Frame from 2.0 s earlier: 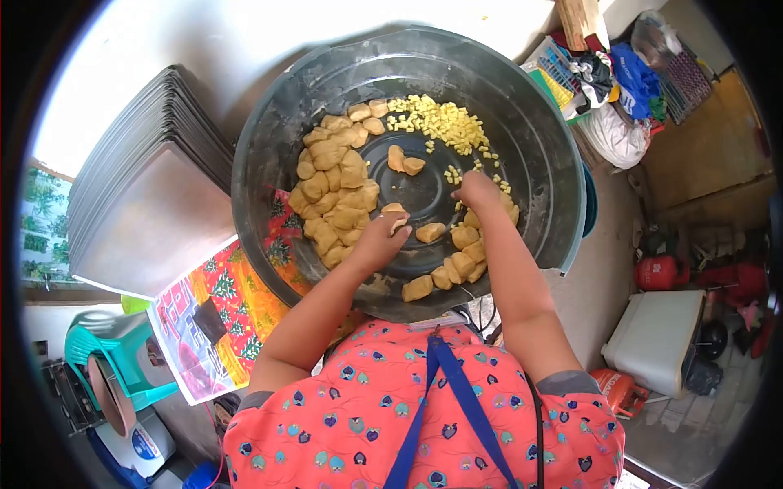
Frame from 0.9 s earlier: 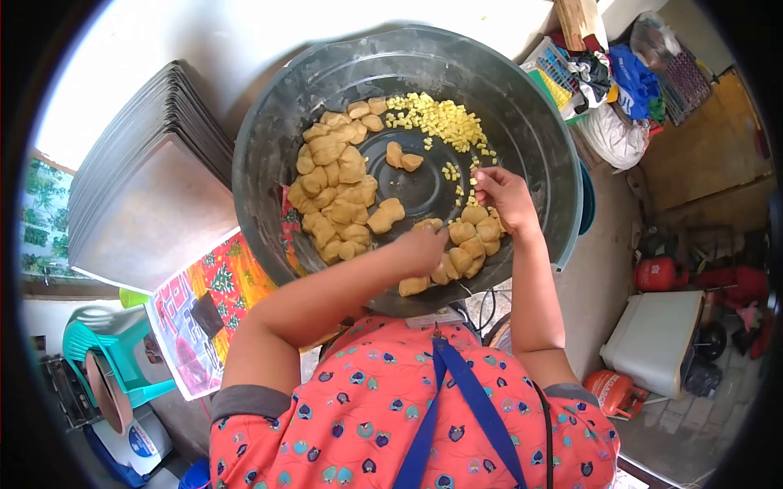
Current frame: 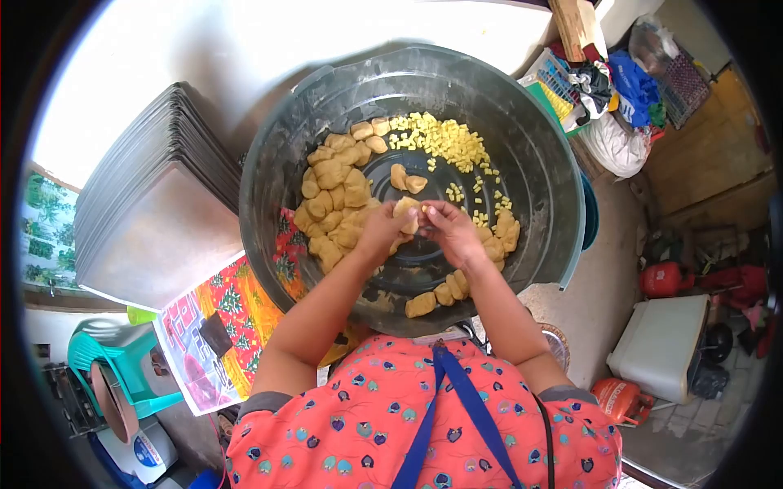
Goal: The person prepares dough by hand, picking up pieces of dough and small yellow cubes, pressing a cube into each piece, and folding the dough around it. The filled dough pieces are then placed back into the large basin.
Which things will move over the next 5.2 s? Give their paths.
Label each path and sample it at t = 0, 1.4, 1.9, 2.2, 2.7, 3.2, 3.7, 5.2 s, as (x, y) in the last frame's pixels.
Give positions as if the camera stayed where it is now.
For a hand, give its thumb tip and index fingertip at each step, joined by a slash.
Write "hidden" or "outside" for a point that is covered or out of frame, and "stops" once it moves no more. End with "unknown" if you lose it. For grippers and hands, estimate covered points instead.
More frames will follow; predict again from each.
tan dough piece: (407, 214) (418, 218) (416, 226) (423, 215) (432, 214) hidden hidden hidden
tan dough piece: (421, 304) (421, 304) (421, 304) (421, 304) (421, 304) (419, 310) (426, 223) (402, 216)
left hand: (413, 208)/(415, 210) (412, 216)/(420, 211) (414, 223)/(421, 211) (420, 219)/(422, 206) (427, 228)/(426, 204) (427, 313)/(434, 287) (429, 225)/(426, 211) (405, 208)/(407, 208)
right hand: (431, 209)/(424, 207) (423, 221)/(428, 211) (424, 216)/(421, 208) (424, 221)/(427, 206) (445, 208)/(443, 197) (595, 176)/(610, 161) (444, 207)/(436, 203) (474, 205)/(480, 200)

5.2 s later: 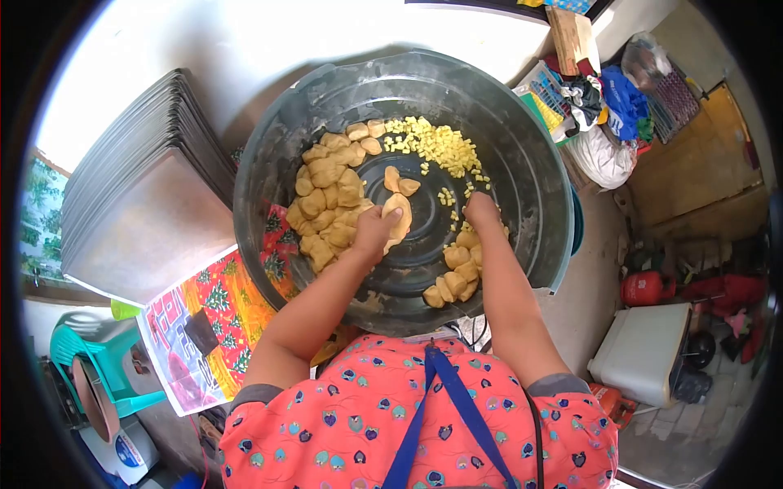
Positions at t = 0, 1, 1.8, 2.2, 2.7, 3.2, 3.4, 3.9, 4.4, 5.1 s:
tan dough piece: (396, 218) (402, 217) (425, 222) (550, 178) hidden hidden hidden hidden hidden hidden
tan dough piece: (433, 297) (433, 297) (433, 297) (433, 297) (438, 298) (421, 224) (417, 220) (405, 218) (410, 218) (413, 213)
left hand: (400, 209)/(401, 210) (399, 212)/(402, 204) (413, 210)/(424, 208) (438, 271)/(444, 250) (430, 303)/(450, 286) (420, 221)/(423, 216) (419, 219)/(420, 213) (411, 215)/(409, 214) (406, 214)/(412, 212) (412, 213)/(412, 208)
right hand: (464, 210)/(471, 206) (409, 224)/(404, 202) (428, 220)/(424, 211) (555, 189)/(562, 177) (490, 186)/(486, 181) (472, 220)/(472, 217) (472, 218)/(475, 214) (421, 212)/(420, 204) (422, 215)/(420, 208) (414, 218)/(417, 210)

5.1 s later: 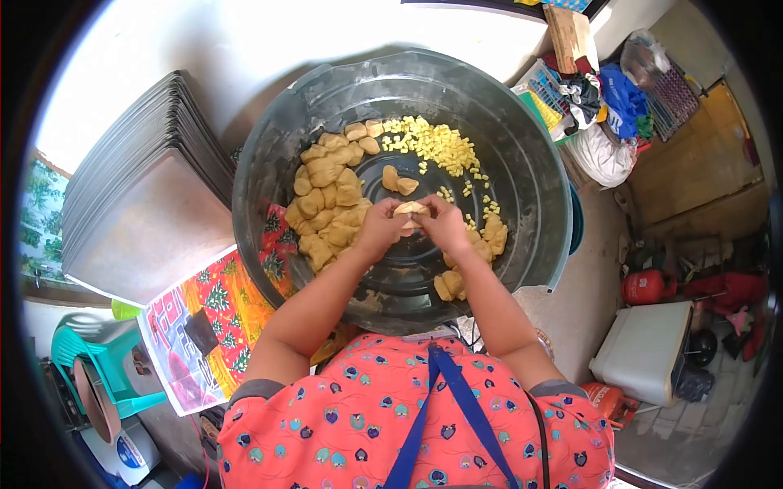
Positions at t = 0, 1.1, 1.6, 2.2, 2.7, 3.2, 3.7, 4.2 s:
tan dough piece: (411, 211) (413, 204) (615, 184) hidden hidden hidden hidden hidden
tan dough piece: (442, 289) (442, 289) (442, 289) (442, 289) (439, 300) (441, 299) (440, 290) (416, 221)
tan dough piece: (453, 281) (453, 281) (453, 281) (453, 281) (444, 285) (445, 284) (443, 275) (410, 251)
left hand: (409, 212)/(410, 206) (412, 216)/(408, 198) (435, 286)/(445, 264) (430, 307)/(437, 285) (442, 302)/(437, 280) (438, 307)/(452, 274) (432, 294)/(441, 287) (412, 214)/(413, 204)
right hand: (411, 216)/(415, 208) (418, 211)/(415, 202) (613, 186)/(625, 172) (457, 189)/(460, 191) (476, 216)/(480, 212) (466, 218)/(471, 214) (461, 199)/(460, 197) (461, 192)/(456, 188)

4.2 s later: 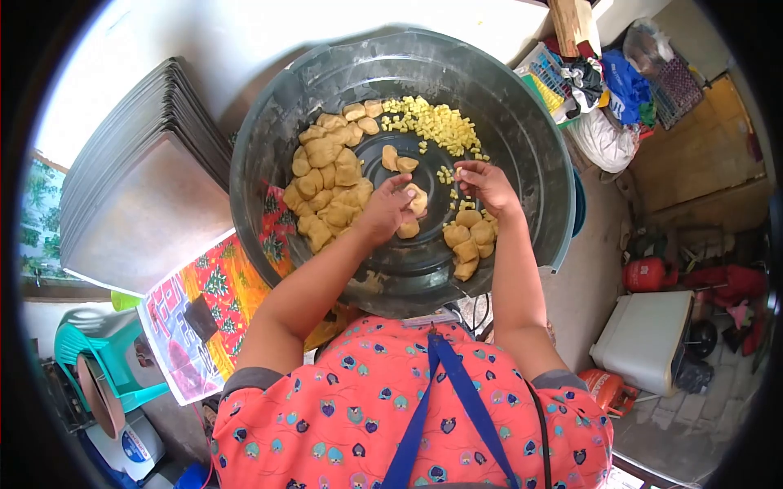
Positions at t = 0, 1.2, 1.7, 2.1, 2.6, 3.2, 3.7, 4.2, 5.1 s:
tan dough piece: (416, 199) (407, 191) (409, 193) (405, 195) (416, 182) (414, 182) (576, 137) hidden hidden
tan dough piece: (407, 229) (407, 229) (407, 229) (407, 229) (407, 229) (407, 229) (416, 228) (422, 207) (394, 189)
left hand: (412, 192)/(413, 182) (407, 188)/(414, 178) (404, 191)/(412, 178) (396, 179)/(401, 166) (410, 183)/(415, 180) (414, 193)/(411, 177) (414, 243)/(420, 211) (423, 210)/(424, 198) (396, 184)/(394, 182)
right hand: (462, 170)/(457, 166) (412, 200)/(417, 183) (407, 210)/(409, 181) (402, 208)/(401, 182) (419, 187)/(411, 174) (421, 184)/(417, 178) (578, 150)/(589, 137) (447, 174)/(455, 159) (463, 197)/(469, 192)

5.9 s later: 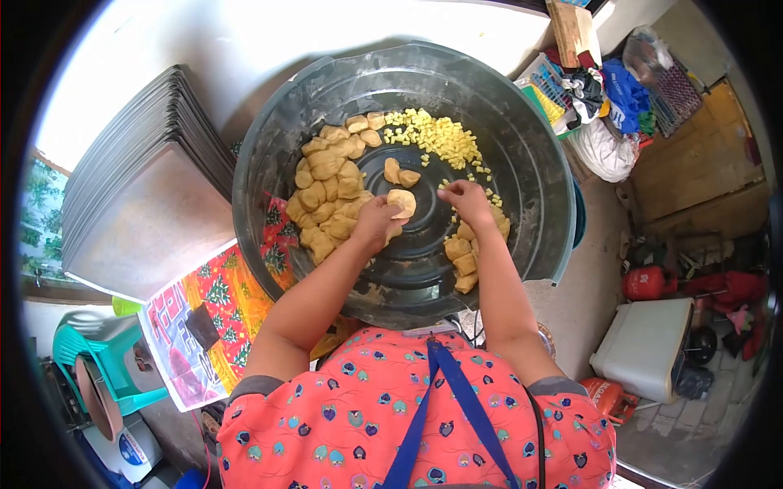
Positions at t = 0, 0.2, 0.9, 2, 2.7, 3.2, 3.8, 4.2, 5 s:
tan dough piece: (400, 203) (407, 208) (402, 208) (421, 190) hidden hidden hidden hidden hidden
tan dough piece: hidden hidden hidden hidden (400, 231) (416, 206) (371, 183) (385, 194) (395, 199)
tan dough piece: hidden hidden hidden hidden hidden hidden (439, 209) (415, 231) (415, 231)
left hand: (401, 206)/(400, 197) (406, 210)/(408, 203) (402, 206)/(403, 198) (408, 194)/(410, 188) (397, 243)/(395, 219) (413, 206)/(411, 198) (374, 177)/(378, 175) (392, 191)/(392, 188) (398, 198)/(399, 195)
right hand: (440, 195)/(443, 191) (415, 210)/(415, 204) (410, 212)/(408, 194) (426, 200)/(430, 188) (545, 171)/(551, 159) (417, 210)/(420, 201) (443, 199)/(438, 194) (446, 189)/(444, 184) (412, 189)/(407, 188)

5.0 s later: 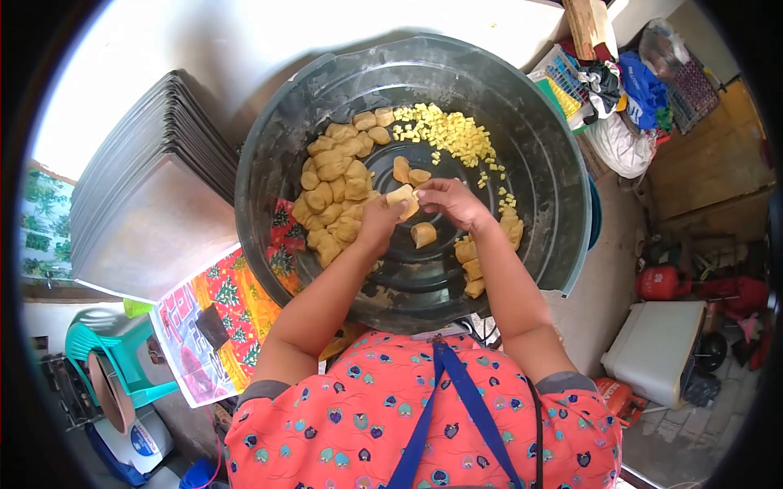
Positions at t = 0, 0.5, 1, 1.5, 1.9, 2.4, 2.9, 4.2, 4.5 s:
tan dough piece: (403, 202) (405, 204) (408, 191) (413, 195) (412, 189) (593, 152) hidden hidden hidden
tan dough piece: (423, 235) (423, 235) (423, 235) (423, 235) (423, 235) (426, 234) (420, 214) (399, 197) (403, 199)
left hand: (406, 200)/(407, 196) (401, 195)/(409, 199) (414, 196)/(416, 188) (415, 201)/(411, 184) (415, 199)/(415, 194) (423, 249)/(433, 214) (423, 217)/(421, 208) (395, 188)/(399, 191) (399, 190)/(404, 194)
right hand: (420, 192)/(415, 191) (412, 204)/(413, 201) (414, 200)/(417, 193) (418, 192)/(414, 184) (427, 179)/(417, 173) (599, 160)/(609, 149) (465, 187)/(471, 165) (483, 187)/(490, 178) (475, 191)/(481, 187)

